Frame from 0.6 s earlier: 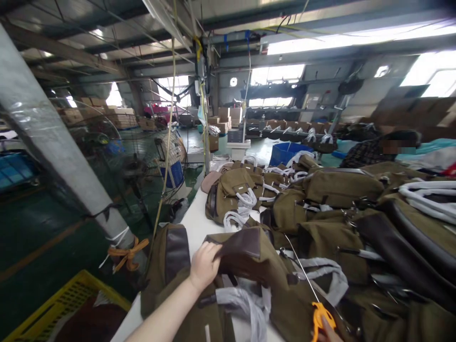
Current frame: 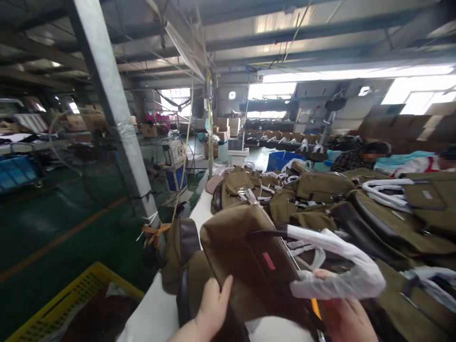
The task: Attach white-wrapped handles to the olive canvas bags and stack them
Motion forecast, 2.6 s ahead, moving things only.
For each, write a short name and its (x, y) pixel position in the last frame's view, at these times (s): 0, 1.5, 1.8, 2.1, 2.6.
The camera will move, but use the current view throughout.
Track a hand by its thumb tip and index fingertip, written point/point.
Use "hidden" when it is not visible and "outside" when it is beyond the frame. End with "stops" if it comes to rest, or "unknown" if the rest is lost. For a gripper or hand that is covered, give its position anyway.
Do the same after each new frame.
olive canvas bag with white-wrapped handles: (249, 266) outside outside outside outside
right hand: (326, 281)/(315, 269) outside outside outside outside

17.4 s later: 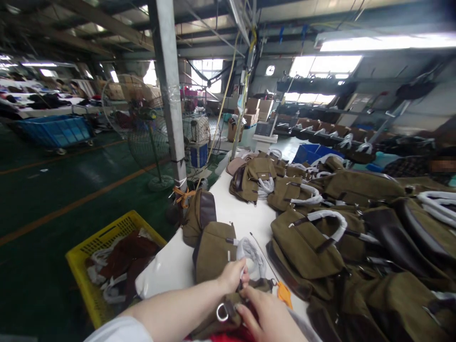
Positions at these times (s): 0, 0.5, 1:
olive canvas bag with white-wrapped handles: (239, 309) (257, 285) (243, 308)

